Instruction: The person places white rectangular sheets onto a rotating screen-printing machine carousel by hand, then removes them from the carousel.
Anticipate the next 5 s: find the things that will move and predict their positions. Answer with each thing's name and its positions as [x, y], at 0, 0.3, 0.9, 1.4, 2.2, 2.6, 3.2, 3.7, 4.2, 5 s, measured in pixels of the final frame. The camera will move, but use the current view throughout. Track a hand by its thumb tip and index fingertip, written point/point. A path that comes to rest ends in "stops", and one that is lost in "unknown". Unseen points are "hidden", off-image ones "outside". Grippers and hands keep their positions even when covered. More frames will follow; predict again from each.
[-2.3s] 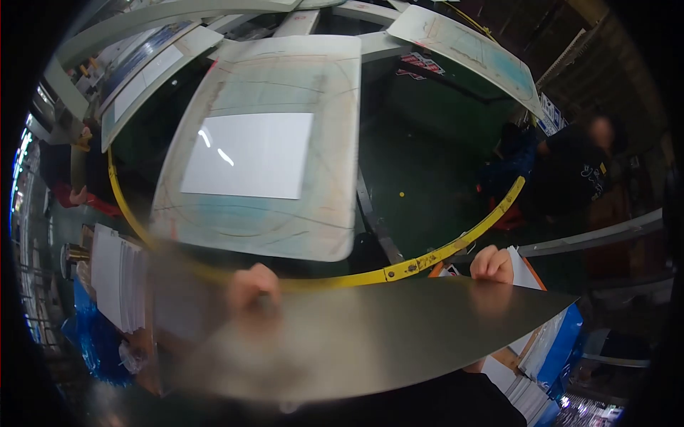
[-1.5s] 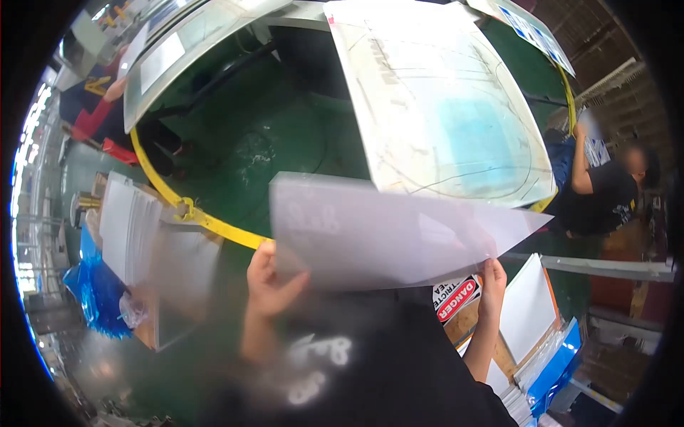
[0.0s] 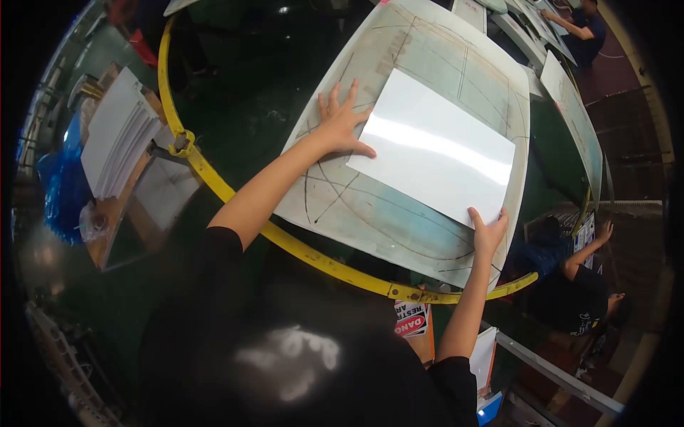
white rectangular sheet: [436, 147] [434, 147] [437, 147] [435, 150] [447, 168] stops
white rectangular sheet: [483, 354] [483, 354] [483, 354] [483, 354] [483, 354] [483, 354] [474, 383] [533, 397] [490, 271] [431, 315]
left hand: [371, 159]/[372, 114] [370, 158]/[371, 116] [371, 158]/[369, 120] [370, 156]/[368, 120] [346, 269]/[355, 267] [345, 262]/[355, 260] [380, 309]/[391, 308] [435, 414]/[474, 367] [367, 302]/[364, 258] [348, 264]/[359, 234]
right hand: [473, 210]/[503, 207] [473, 210]/[501, 207] [468, 206]/[500, 206] [467, 210]/[490, 203] [432, 373]/[449, 356] [437, 376]/[457, 365] [462, 398]/[473, 395] [466, 418]/[487, 420] [497, 376]/[532, 347] [508, 385]/[513, 347]

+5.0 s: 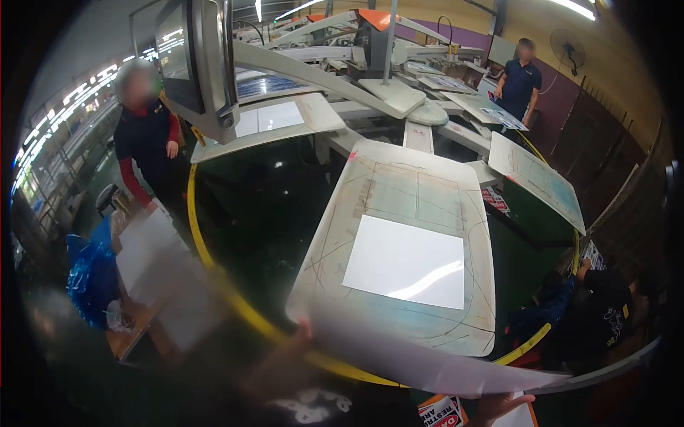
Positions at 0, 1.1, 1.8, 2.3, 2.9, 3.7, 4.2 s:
white rectangular sheet: [417, 358] [429, 329] [412, 348] [421, 329] [399, 357] [413, 297] [416, 252]
left hand: [345, 327]/[351, 313] [340, 319]/[352, 313] [334, 314]/[350, 313] [330, 314]/[348, 314] [332, 315]/[348, 317] [357, 296]/[351, 278] [363, 273]/[358, 245]
right hand: [526, 397]/[512, 365] [516, 384]/[500, 356] [513, 380]/[497, 358] [507, 379]/[490, 358] [503, 376]/[489, 360] [460, 340]/[476, 336] [456, 286]/[484, 273]

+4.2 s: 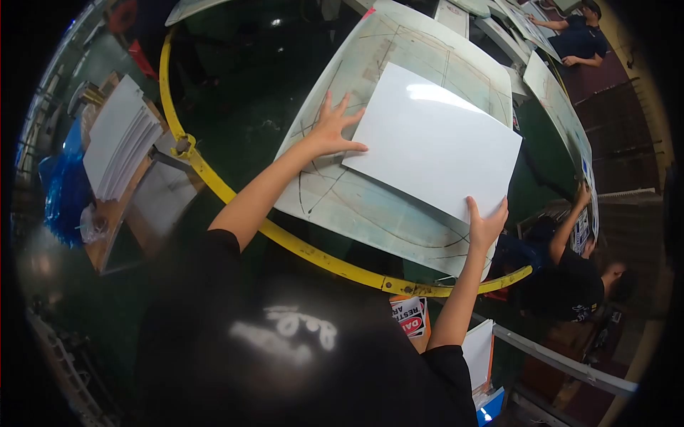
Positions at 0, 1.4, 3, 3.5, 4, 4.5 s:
white rectangular sheet: [436, 142] [418, 142] [423, 152] stops
left hand: [365, 153]/[364, 114] [356, 158]/[357, 114] [303, 226]/[316, 221] unknown
right hand: [472, 200]/[506, 197] [451, 188]/[481, 185] [444, 363]/[452, 359] unknown

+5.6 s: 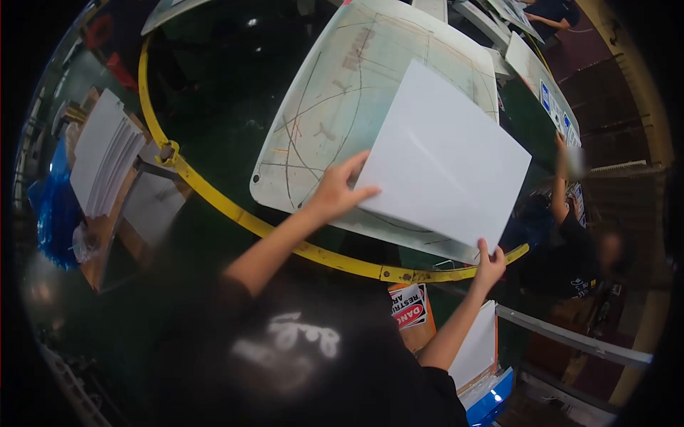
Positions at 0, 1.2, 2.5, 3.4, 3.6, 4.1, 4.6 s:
white rectangular sheet: [444, 155] [403, 125] [428, 144] stops
left hand: [379, 191]/[373, 152] [345, 145]/[338, 116] [280, 237]/[275, 217] [361, 278]/[368, 263] [353, 261]/[362, 250] [367, 262]/[377, 249] [377, 271]/[391, 263]
right hand: [482, 240]/[486, 243] [458, 185]/[468, 193] [445, 346]/[462, 321] [435, 347]/[456, 339] [437, 354]/[455, 344] [440, 354]/[455, 347] [436, 362]/[462, 343]

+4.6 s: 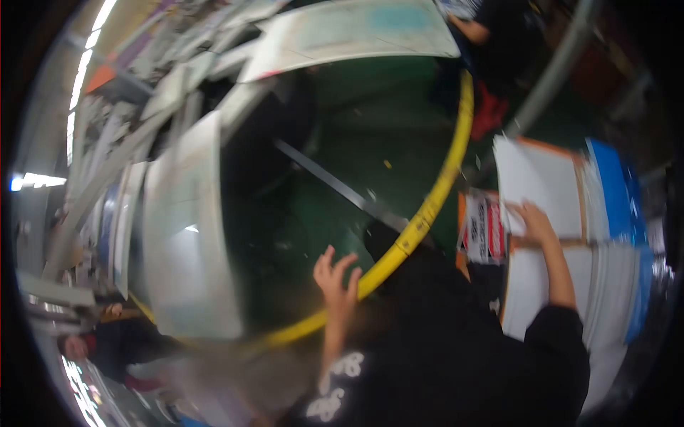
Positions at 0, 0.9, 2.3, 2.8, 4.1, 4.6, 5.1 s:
white rectangular sheet: [538, 187] [548, 184] [252, 191] [246, 200] [257, 202] [121, 277] [121, 277]
white rectangular sheet: hidden [518, 185] [518, 185] [518, 185] [518, 185] [518, 185] [537, 184]
left hand: [357, 273]/[353, 260] [483, 286]/[484, 241] [270, 236]/[247, 225] [269, 236]/[246, 227] [267, 237]/[245, 227] [252, 321]/[235, 312] [294, 286]/[285, 271]
right hand: [517, 241]/[511, 204] [535, 264]/[541, 243] [333, 152]/[353, 123] [327, 157]/[343, 127] [335, 165]/[337, 144] [503, 229]/[494, 191] [532, 217]/[529, 194]

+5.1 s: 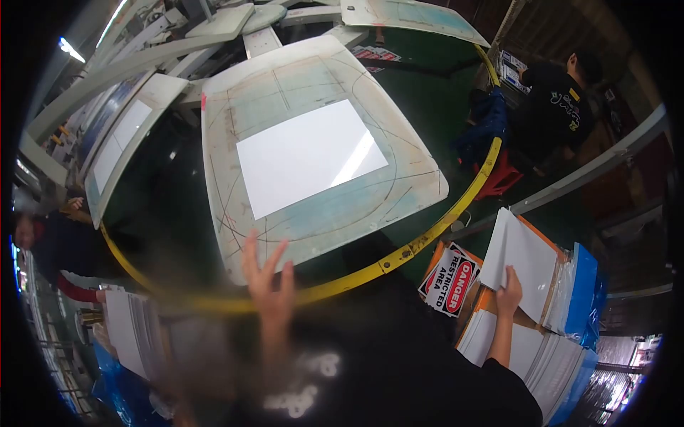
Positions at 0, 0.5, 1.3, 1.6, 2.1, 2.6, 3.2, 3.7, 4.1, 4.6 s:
white rectangular sheet: [520, 262] [532, 212] [368, 214] [345, 188] [304, 152] [301, 155] stops
left hand: [284, 263]/[282, 244] [436, 331]/[454, 285] [306, 260]/[289, 244] [291, 232]/[272, 214] [269, 199]/[246, 184] [267, 199]/[245, 185] [267, 198]/[247, 186] [267, 196]/[247, 185] [269, 199]/[248, 187] [269, 195]/[246, 176]
right hand: [504, 287]/[511, 267] [476, 324]/[479, 311] [454, 227]/[463, 218] [425, 193]/[438, 185] [361, 160]/[383, 134] [361, 163]/[380, 135] [359, 165]/[380, 139] [356, 164]/[378, 139] [357, 167]/[379, 140] [377, 174]/[377, 154]

